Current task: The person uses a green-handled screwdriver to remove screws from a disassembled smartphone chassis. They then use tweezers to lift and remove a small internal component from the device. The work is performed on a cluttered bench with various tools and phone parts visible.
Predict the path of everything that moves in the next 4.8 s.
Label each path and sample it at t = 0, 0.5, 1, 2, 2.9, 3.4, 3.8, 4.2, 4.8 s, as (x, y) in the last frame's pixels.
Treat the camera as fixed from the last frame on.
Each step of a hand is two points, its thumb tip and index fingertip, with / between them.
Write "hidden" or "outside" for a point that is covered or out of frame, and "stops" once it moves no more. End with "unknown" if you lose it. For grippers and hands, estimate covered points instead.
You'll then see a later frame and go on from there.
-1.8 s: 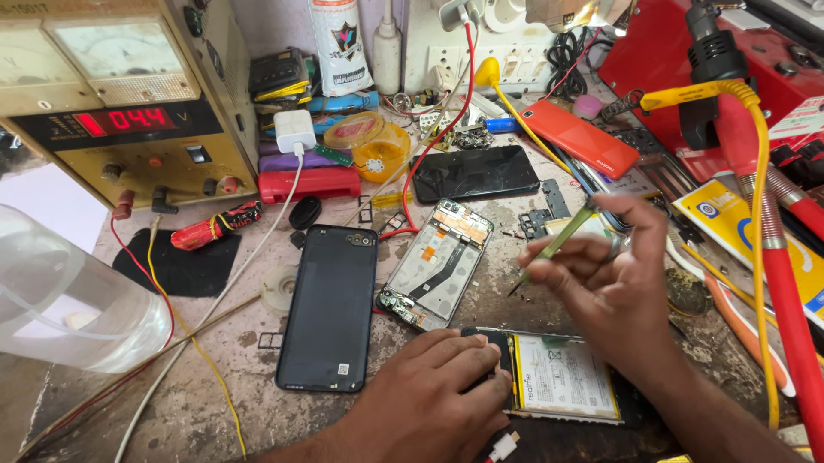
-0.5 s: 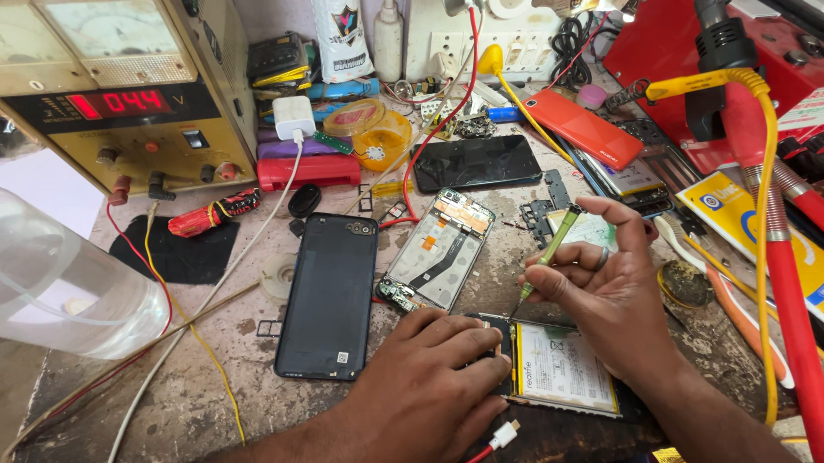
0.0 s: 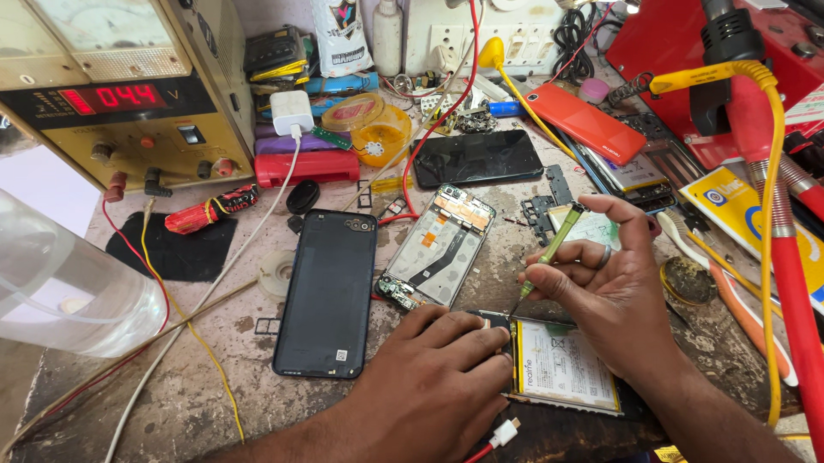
green-handled screwdriver: (550, 251) (552, 253) (541, 279) (546, 278) (561, 253) (559, 221) (569, 230) (562, 281) (553, 293)
left hand: (500, 411)/(496, 376) (501, 411)/(497, 375) (496, 405)/(511, 357) (499, 407)/(511, 355) (497, 406)/(511, 353) (498, 413)/(498, 369) (497, 413)/(499, 365) (494, 410)/(486, 368) (493, 411)/(489, 366)
right hand: (539, 273)/(579, 207) (541, 274)/(583, 207) (536, 307)/(577, 252) (536, 308)/(570, 256) (547, 284)/(592, 222) (542, 244)/(592, 192) (551, 252)/(614, 187) (550, 312)/(604, 241) (540, 330)/(589, 263)

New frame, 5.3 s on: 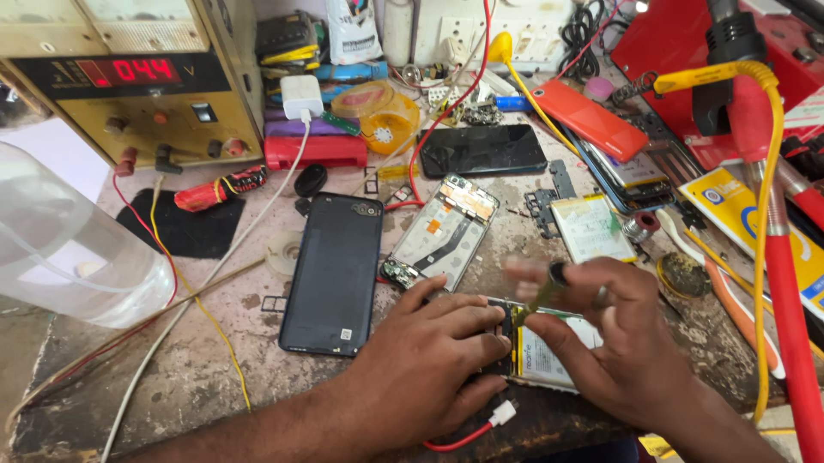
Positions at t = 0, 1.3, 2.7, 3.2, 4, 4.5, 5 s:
green-handled screwdriver: (543, 293) (545, 307) (599, 218) (564, 294) (554, 335) (556, 337) (546, 328)
left hand: (498, 393)/(502, 352) (498, 396)/(493, 359) (488, 390)/(489, 346) (489, 392)/(493, 368) (486, 390)/(492, 368) (487, 389)/(499, 367) (490, 391)/(499, 366)
right hand: (541, 332)/(575, 288) (532, 337)/(578, 286) (574, 249)/(646, 183) (550, 329)/(601, 253) (528, 364)/(583, 287) (546, 350)/(590, 304) (532, 358)/(577, 291)

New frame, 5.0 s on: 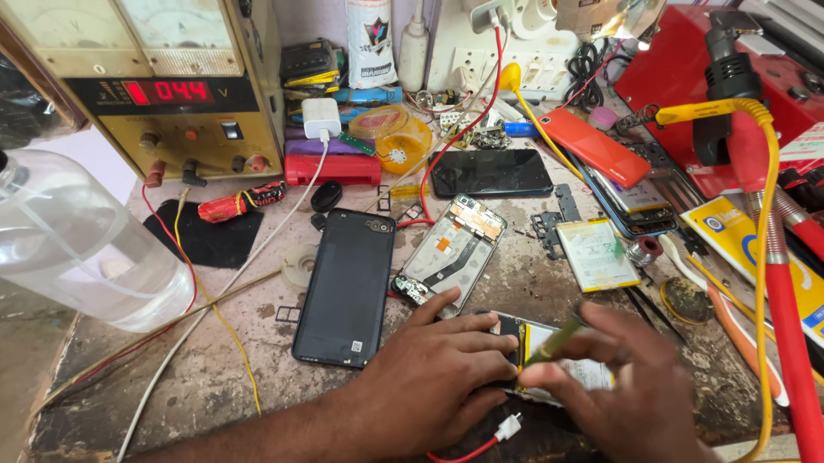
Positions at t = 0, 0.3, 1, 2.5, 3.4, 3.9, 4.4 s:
green-handled screwdriver: (552, 345) (555, 348) (545, 365) (578, 235) (559, 244) (528, 246) (530, 244)
opened phone chassis with realme battery: (543, 350) (529, 353) (548, 345) (561, 364) stops
left hand: (498, 403)/(507, 379) (496, 406)/(505, 380) (501, 401)/(513, 370) (500, 397)/(490, 272) (499, 398)/(477, 268) (502, 396)/(487, 318) (503, 396)/(490, 313)
right hand: (537, 375)/(582, 309) (552, 377)/(588, 322) (531, 383)/(585, 346) (559, 261)/(615, 204) (546, 266)/(592, 200) (522, 255)/(557, 203) (526, 250)/(557, 203)

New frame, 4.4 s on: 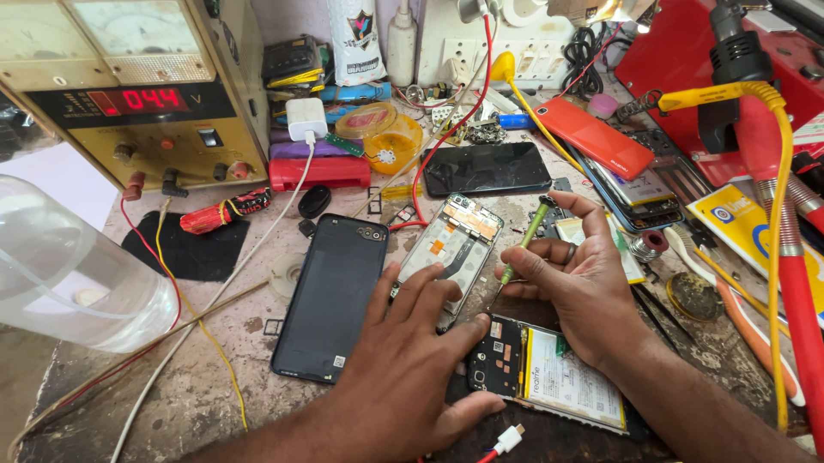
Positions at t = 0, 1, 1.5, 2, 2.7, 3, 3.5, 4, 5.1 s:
green-handled screwdriver: (523, 246) (525, 243) (523, 246) (524, 245) (525, 246) (526, 246) (528, 243) (529, 243) (541, 236)
left hand: (496, 411)/(480, 323) (506, 415)/(485, 316) (509, 420)/(478, 337) (509, 427)/(475, 337) (513, 428)/(476, 323) (512, 419)/(474, 319) (507, 418)/(479, 321) (511, 414)/(478, 318) (492, 329)/(476, 293)
right hand: (517, 253)/(550, 200) (518, 251)/(551, 202) (515, 257)/(549, 201) (517, 255)/(552, 203) (517, 254)/(551, 202) (519, 253)/(552, 203) (521, 250)/(554, 201) (522, 249)/(555, 201) (527, 252)/(576, 195)

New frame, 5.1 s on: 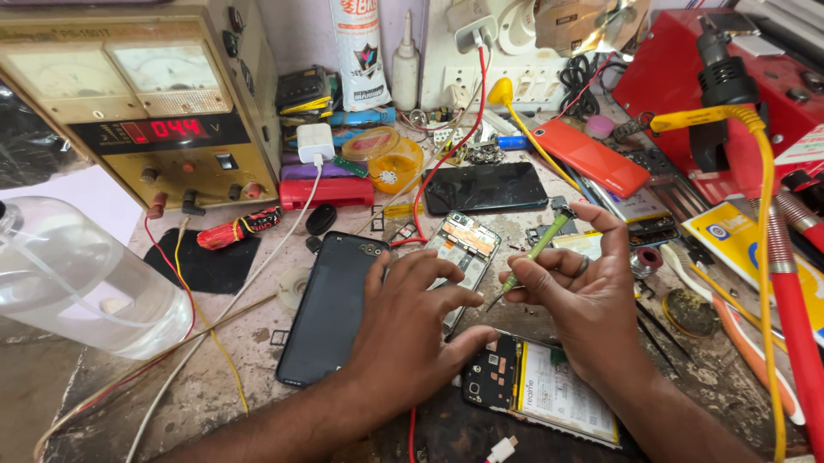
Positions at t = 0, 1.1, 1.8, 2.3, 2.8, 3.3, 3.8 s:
green-handled screwdriver: (536, 251) (586, 376) (654, 376) (626, 299) (614, 295) (606, 293) (602, 284)
opened phone chassis with realme battery: (546, 387) (547, 391) (566, 344) (573, 369) (569, 373) (565, 380) (559, 388)
left hand: (489, 340)/(474, 305) (485, 298)/(487, 280) (525, 307)/(540, 315) (542, 333)/(553, 331) (545, 337)/(550, 340) (547, 340)/(549, 339) (537, 330)/(533, 339)
right hand: (522, 266)/(570, 212) (570, 461)/(565, 336) (566, 389)/(610, 300) (565, 318)/(558, 297) (565, 314)/(553, 298) (566, 320)/(551, 301) (564, 314)/(552, 299)

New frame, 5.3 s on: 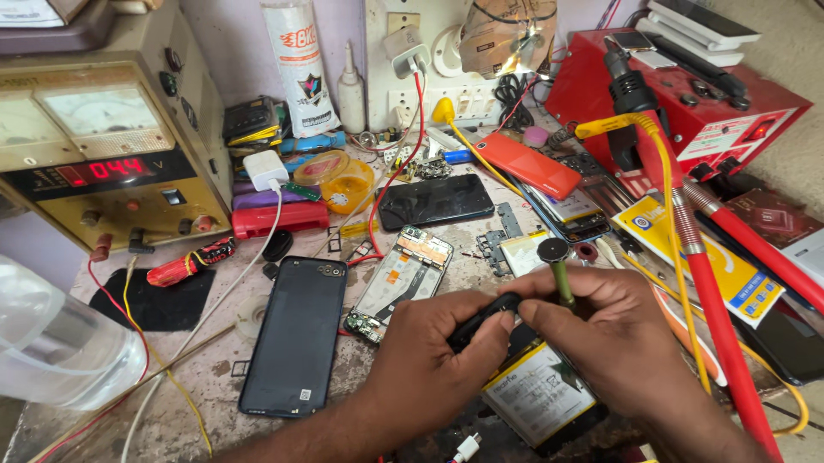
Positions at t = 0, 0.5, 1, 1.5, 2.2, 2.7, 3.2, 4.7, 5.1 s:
green-handled screwdriver: (560, 274) (609, 284) (629, 312) (621, 330) (648, 331) (659, 306) (639, 306) (562, 361) (555, 402)
opened phone chassis with realme battery: (530, 378) (555, 339) (544, 329) (533, 328) (535, 335) (542, 350) (539, 360) (528, 347) (529, 403)
left hand: (505, 326)/(508, 321) (532, 301)/(540, 286) (525, 291)/(533, 271) (520, 292)/(524, 279) (529, 282)/(547, 270) (539, 288)/(544, 254) (543, 305)/(538, 235) (495, 298)/(500, 266) (445, 340)/(446, 328)
right hand: (525, 310)/(512, 294) (563, 308)/(552, 272) (560, 315)/(570, 285) (547, 318)/(556, 286) (560, 313)/(570, 284) (585, 296)/(583, 266) (586, 308)/(577, 274) (535, 403)/(545, 324) (556, 452)/(520, 379)

